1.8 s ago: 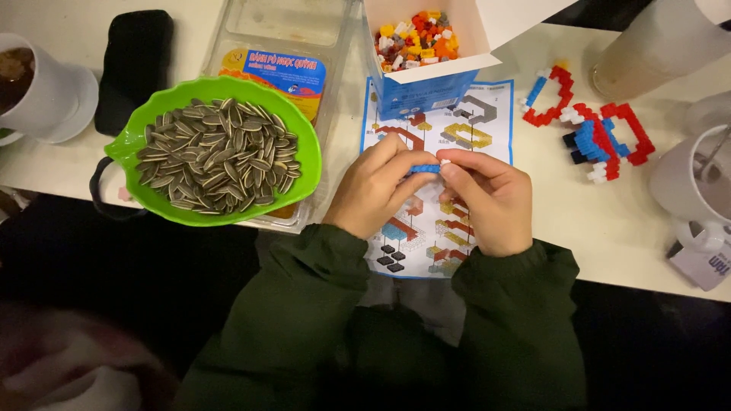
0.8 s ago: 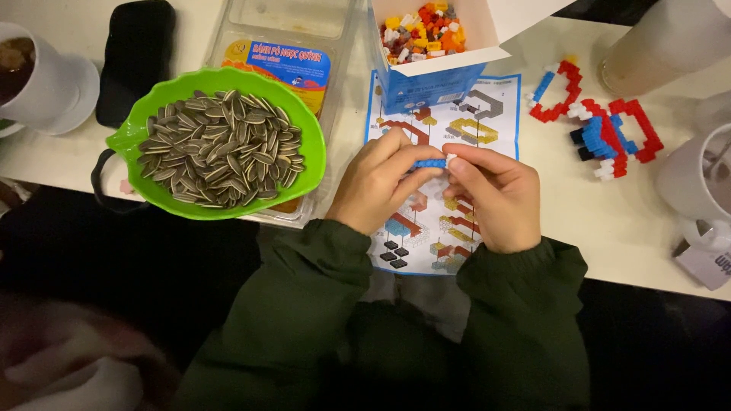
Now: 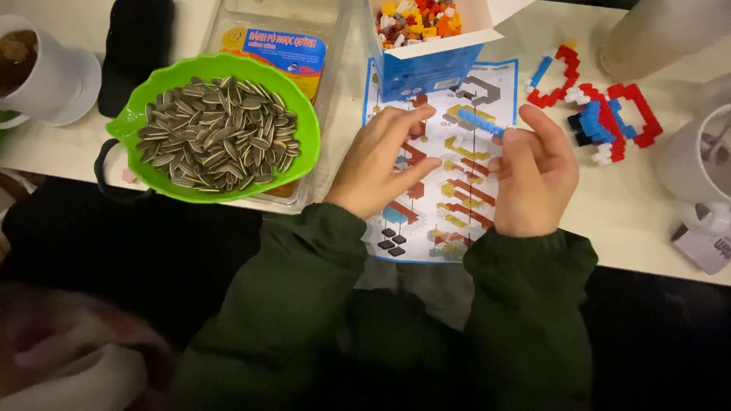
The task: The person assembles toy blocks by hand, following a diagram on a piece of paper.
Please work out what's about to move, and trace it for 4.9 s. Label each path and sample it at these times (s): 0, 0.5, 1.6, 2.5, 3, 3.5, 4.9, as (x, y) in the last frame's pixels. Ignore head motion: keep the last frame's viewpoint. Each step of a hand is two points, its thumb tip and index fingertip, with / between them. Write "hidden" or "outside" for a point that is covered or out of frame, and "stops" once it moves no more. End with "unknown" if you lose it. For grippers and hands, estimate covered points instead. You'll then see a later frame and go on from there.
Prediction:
long blue toy brick: (481, 122) (486, 121) (436, 166) (466, 150) (474, 154) (454, 156) (460, 164)
small white toy brick: hidden hidden (445, 141) (476, 130) (506, 150) (490, 167) (485, 167)
left hand: (435, 163)/(432, 114) (448, 156)/(458, 140) (430, 163)/(437, 140) (423, 152)/(435, 134) (440, 164)/(439, 149) (436, 164)/(437, 153) (432, 163)/(437, 154)
right hand: (510, 137)/(524, 112) (510, 134)/(518, 119) (450, 159)/(459, 131) (448, 163)/(466, 128) (473, 152)/(483, 144) (454, 161)/(455, 143) (442, 165)/(451, 147)

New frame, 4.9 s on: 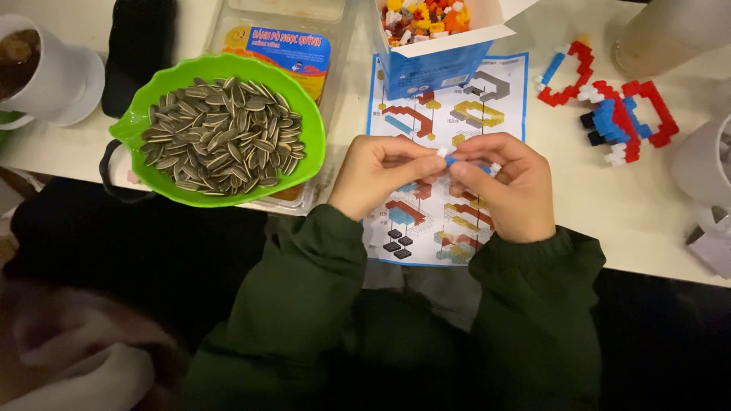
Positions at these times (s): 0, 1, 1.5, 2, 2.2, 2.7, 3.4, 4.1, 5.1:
long blue toy brick: (468, 166) (467, 168) (441, 163) (446, 163) (442, 160) (442, 154) hidden hidden (425, 145)
small white toy brick: (442, 153) (442, 160) (422, 152) hidden hidden hidden hidden hidden hidden
open blue and white box of toy bricks: (437, 37) (437, 37) (437, 37) (437, 37) (437, 37) (437, 37) (437, 37) (444, 56) (434, 3)
left hand: (439, 164)/(444, 155) (440, 172)/(444, 160) (423, 164)/(423, 152) (442, 201)/(436, 154) (447, 199)/(428, 141) (467, 239)/(445, 154) (470, 242)/(447, 149) (414, 113)/(408, 131) (406, 134)/(412, 133)
right hand: (450, 166)/(459, 148) (450, 167)/(467, 154) (456, 167)/(466, 141) (459, 151)/(462, 139) (457, 145)/(462, 140) (456, 183)/(452, 152) outside (469, 78)/(463, 72) (474, 132)/(490, 118)

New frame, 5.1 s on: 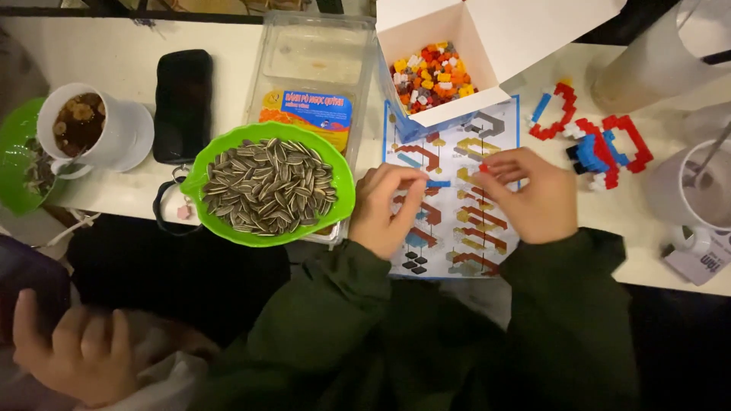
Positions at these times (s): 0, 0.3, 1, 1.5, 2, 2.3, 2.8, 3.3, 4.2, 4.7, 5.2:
long blue toy brick: (437, 184) (437, 184) (437, 184) (437, 184) (437, 184) (437, 184) (438, 184) (443, 188) (430, 201) (440, 204) (438, 198)
open blue and white box of toy bricks: (437, 78) (437, 78) (433, 78) (447, 106) (434, 79) (441, 83) stops
small red toy brick: (484, 168) (481, 166) (469, 166) (469, 166) (469, 166) (469, 166) (470, 166) (478, 185) (458, 199) (464, 198) (459, 189)
small red toy brick: hidden hidden hidden hidden (456, 82) (471, 110) (491, 147) (505, 175) stops
left hand: (421, 184)/(425, 180) (413, 173)/(426, 170) (421, 124)/(440, 121) (436, 175)/(448, 202) (414, 138)/(435, 150) (439, 206)/(440, 202) (442, 204)/(443, 190) (448, 192)/(446, 175) (443, 210)/(444, 199) (444, 210)/(445, 197) (445, 197)/(445, 187)
right hand: (476, 175)/(488, 162) (469, 169)/(478, 160) (482, 74)/(471, 70) (458, 122)/(458, 123) (459, 87)/(461, 83) (505, 174)/(501, 169) (472, 168)/(479, 163) (482, 193)/(490, 189) (461, 205)/(458, 189) (468, 207)/(466, 186) (466, 191)/(464, 180)

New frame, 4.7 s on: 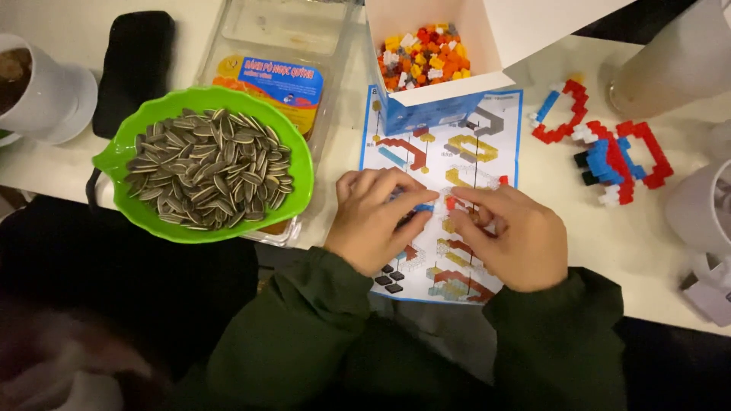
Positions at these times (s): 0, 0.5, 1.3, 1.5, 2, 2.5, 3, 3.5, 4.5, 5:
small red toy brick: (451, 202) (446, 191) (446, 190) (445, 190) (444, 188) (442, 191) (447, 195) (460, 213) (410, 207) (405, 187)
left hand: (427, 216)/(429, 201) (429, 201)/(431, 189) (430, 203)/(432, 190) (430, 203)/(432, 190) (431, 203)/(432, 192) (427, 201)/(434, 193) (405, 210)/(426, 175) (414, 211)/(437, 189) (400, 209)/(414, 194) (388, 194)/(403, 179)
right hand: (456, 215)/(455, 189) (455, 195)/(453, 182) (457, 191)/(453, 179) (457, 192)/(454, 178) (450, 193)/(453, 175) (454, 199)/(451, 175) (507, 200)/(519, 169) (458, 224)/(467, 203) (423, 220)/(413, 203) (429, 201)/(431, 184)

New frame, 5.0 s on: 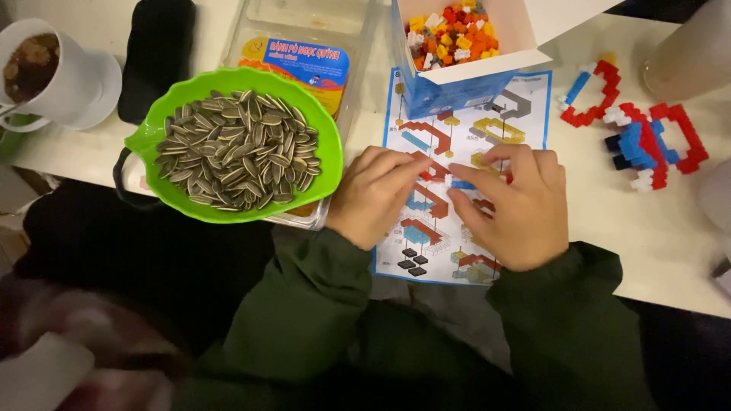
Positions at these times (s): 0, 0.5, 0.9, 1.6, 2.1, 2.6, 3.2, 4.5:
long blue toy brick: (461, 185) (455, 184) (454, 184) (460, 186) (456, 184) (448, 196) (450, 221) (444, 200)
small red toy brick: (432, 171) (434, 177) (433, 176) (437, 175) (436, 175) (431, 179) (430, 186) (433, 180)
left hand: (414, 179)/(430, 163) (426, 185)/(444, 151) (426, 186)/(442, 152) (432, 182)/(445, 147) (432, 183)/(442, 151) (429, 185)/(440, 155) (430, 188)/(440, 161) (429, 186)/(438, 161)
right hand: (456, 186)/(459, 168) (451, 187)/(449, 175) (451, 191)/(448, 173) (453, 187)/(450, 173) (451, 187)/(448, 173) (447, 189)/(447, 176) (443, 196)/(449, 181) (446, 188)/(446, 176)

